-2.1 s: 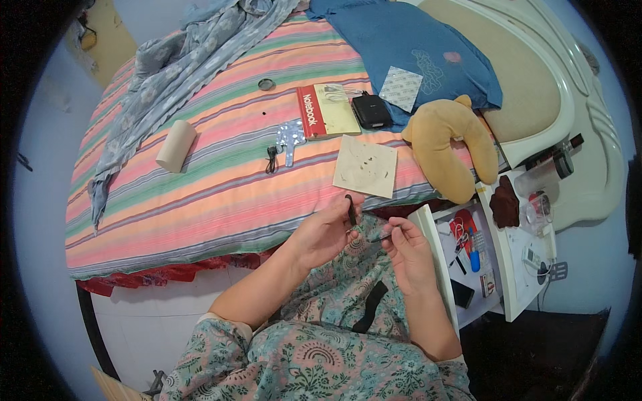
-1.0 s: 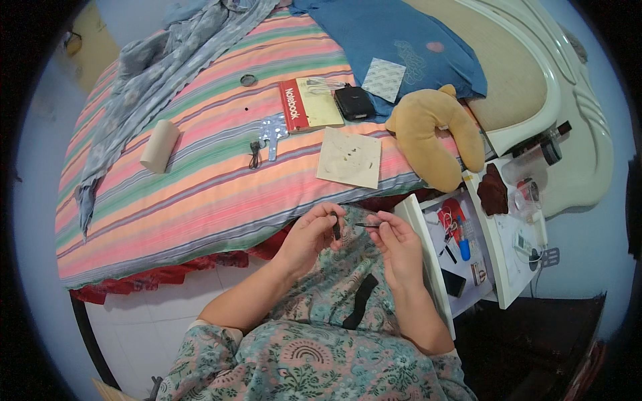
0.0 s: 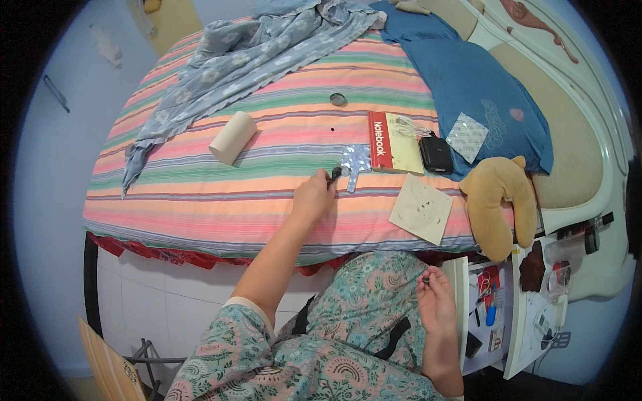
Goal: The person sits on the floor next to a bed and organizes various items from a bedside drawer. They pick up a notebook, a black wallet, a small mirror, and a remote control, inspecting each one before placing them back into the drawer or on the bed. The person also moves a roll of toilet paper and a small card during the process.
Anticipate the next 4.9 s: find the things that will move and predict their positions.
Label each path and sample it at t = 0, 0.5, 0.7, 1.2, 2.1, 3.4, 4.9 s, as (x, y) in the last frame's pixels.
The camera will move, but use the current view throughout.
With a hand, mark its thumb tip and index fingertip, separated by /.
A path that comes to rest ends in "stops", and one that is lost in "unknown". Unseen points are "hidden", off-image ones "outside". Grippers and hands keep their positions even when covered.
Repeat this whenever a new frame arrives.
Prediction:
bundled black cable: (333, 176) (357, 204) (407, 263) (436, 294) (475, 315) (468, 293) (468, 293)
left hand: (336, 185)/(324, 179) (353, 209)/(359, 214) (397, 272)/(396, 269) (346, 173)/(339, 168) (480, 305)/(485, 301) (478, 277)/(485, 281) (372, 169)/(361, 159)
right hand: (433, 275)/(431, 268) (416, 265)/(409, 255) (404, 255)/(394, 249) (447, 271)/(436, 271) (486, 305)/(483, 295) (469, 312)/(470, 301) (481, 304)/(482, 299)

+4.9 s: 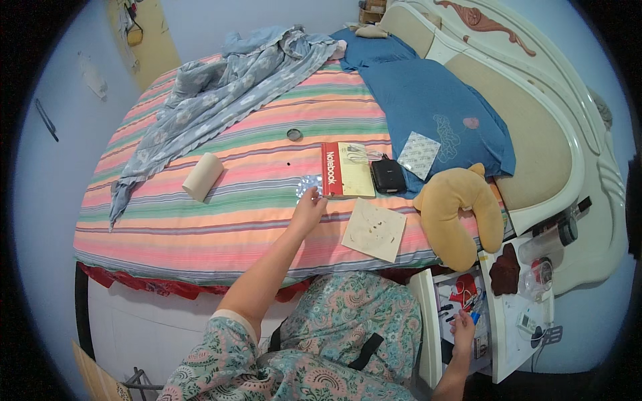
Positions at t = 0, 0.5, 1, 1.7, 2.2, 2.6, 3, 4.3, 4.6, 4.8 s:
red and yellow notebook: (347, 169) (341, 170) (368, 238) (447, 331) (459, 329) (451, 316) (458, 316) (446, 351) (460, 348) (460, 348)
black smartphone: (451, 353) (451, 353) (451, 353) hidden hidden (440, 348) (434, 352) (456, 358) stops
left hand: (327, 198)/(318, 190) (334, 179)/(329, 177) (332, 256)/(336, 237) (401, 332)/(407, 309) (433, 327)/(430, 317) (436, 310)/(438, 304) (446, 310)/(445, 302) (432, 336)/(434, 329) (429, 255)/(431, 246) (385, 189)/(372, 177)
right hand: (457, 316)/(459, 311) (444, 313)/(444, 306) (411, 298)/(397, 274) (452, 341)/(450, 336) (465, 342)/(461, 332) (438, 356)/(451, 342) (435, 357)/(441, 348) (442, 346)/(443, 339) (446, 326)/(447, 315) (432, 321)/(433, 309)

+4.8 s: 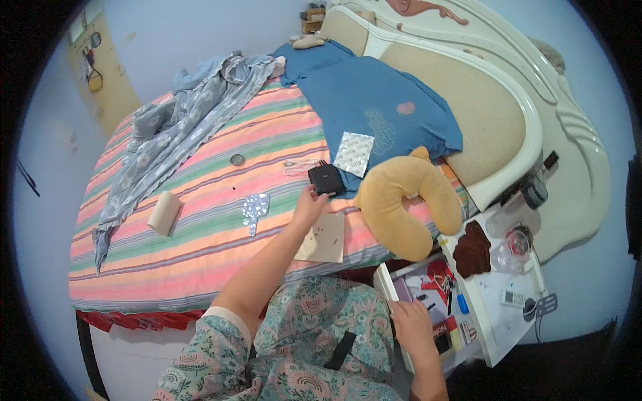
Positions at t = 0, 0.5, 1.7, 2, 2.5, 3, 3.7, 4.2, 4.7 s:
coiled white cable: (298, 167) (298, 167) (298, 167) (298, 167) (298, 167) (298, 167) (298, 167) (287, 172) (260, 217)
black zip wallet: (326, 180) (328, 182) (333, 302) (336, 301) (338, 302) (331, 287) (216, 227) (213, 223) (210, 225)
left hand: (327, 194)/(314, 185) (329, 183)/(321, 185) (322, 288)/(350, 297) (324, 313)/(326, 283) (328, 312)/(329, 286) (320, 301)/(325, 273) (220, 248)/(209, 231) (218, 248)/(209, 230) (214, 248)/(207, 227)
right hand: (396, 316)/(394, 304) (384, 310)/(382, 298) (351, 305)/(353, 283) (353, 308)/(362, 279) (347, 313)/(368, 284) (331, 300)/(359, 265) (329, 185)/(326, 165) (298, 177)/(298, 173) (266, 224)/(271, 215)

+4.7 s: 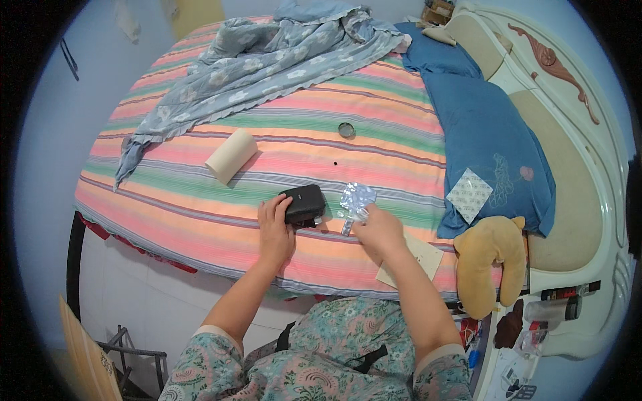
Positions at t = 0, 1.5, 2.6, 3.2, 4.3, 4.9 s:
coiled white cable: (361, 216) (447, 266) outside (451, 360) (453, 348) (453, 348)
blue patterned hand mirror: (357, 199) (431, 238) (459, 392) (453, 348) (451, 339) (451, 339)
small round metal tin: (346, 130) (350, 130) (414, 315) (416, 328) (433, 343) (454, 360)
left hand: (285, 223)/(289, 199) (354, 133)/(344, 122) (418, 317)/(422, 308) (419, 329)/(423, 320) (432, 353)/(442, 338) (427, 361)/(456, 342)
right hand: (361, 223)/(368, 214) (425, 265)/(428, 256) (446, 399)/(444, 396) (438, 352)/(445, 348) (453, 350)/(455, 345) (449, 363)/(451, 358)

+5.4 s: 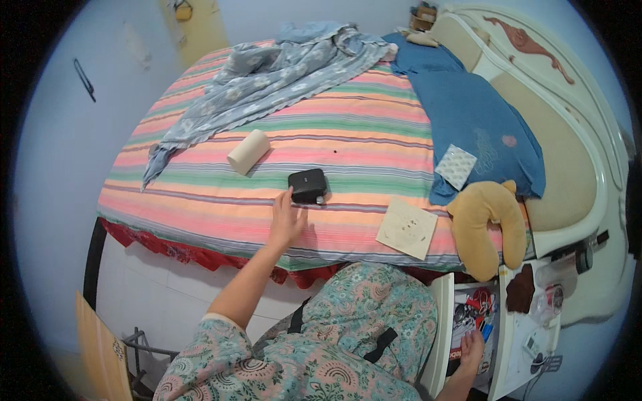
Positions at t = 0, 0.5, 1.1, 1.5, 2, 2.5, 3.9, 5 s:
black zip wallet: (307, 185) (315, 186) (387, 247) (398, 265) (401, 274) (407, 281) (416, 309) (402, 308)
left hand: (308, 214)/(294, 188) (312, 206)/(301, 169) (381, 275)/(363, 210) (391, 289)/(372, 234) (397, 288)/(399, 261) (396, 289)/(411, 274) (398, 300)/(416, 287) (381, 321)/(406, 288)
right hand: (476, 333)/(476, 329) (467, 335)/(469, 327) (405, 286)/(405, 275) (413, 289)/(411, 286) (426, 291)/(434, 276) (393, 302)/(426, 272) (450, 302)/(421, 289) (420, 285)/(387, 286)

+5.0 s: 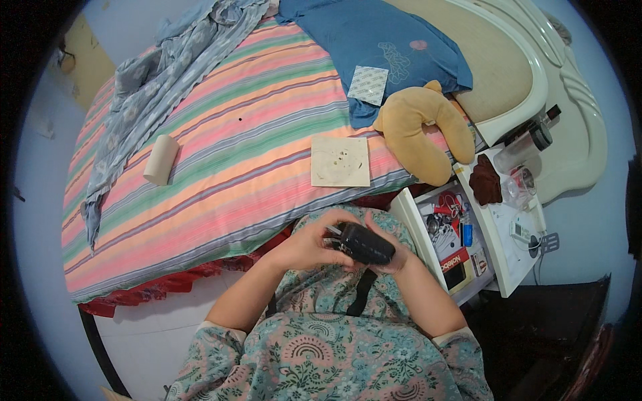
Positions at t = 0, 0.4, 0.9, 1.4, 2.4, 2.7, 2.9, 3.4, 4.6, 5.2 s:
black zip wallet: (364, 245) (356, 223) (360, 227) (361, 228) (361, 232) (359, 231) (359, 231) (358, 236) (364, 230) (364, 230)
left hand: (350, 266)/(359, 222) (347, 243)/(346, 208) (329, 218)/(345, 201) (336, 220)/(349, 206) (341, 233)/(350, 206) (341, 236)/(351, 208) (339, 238)/(353, 207) (337, 240)/(355, 211) (339, 227)/(349, 206) (341, 226)/(349, 209)
right hand: (375, 213)/(342, 228) (357, 241)/(359, 206) (357, 244)/(361, 212) (359, 246)/(361, 213) (359, 249)/(361, 217) (360, 250)/(363, 218) (362, 251)/(364, 218) (361, 253)/(365, 220) (362, 249)/(368, 215) (361, 248)/(368, 216)

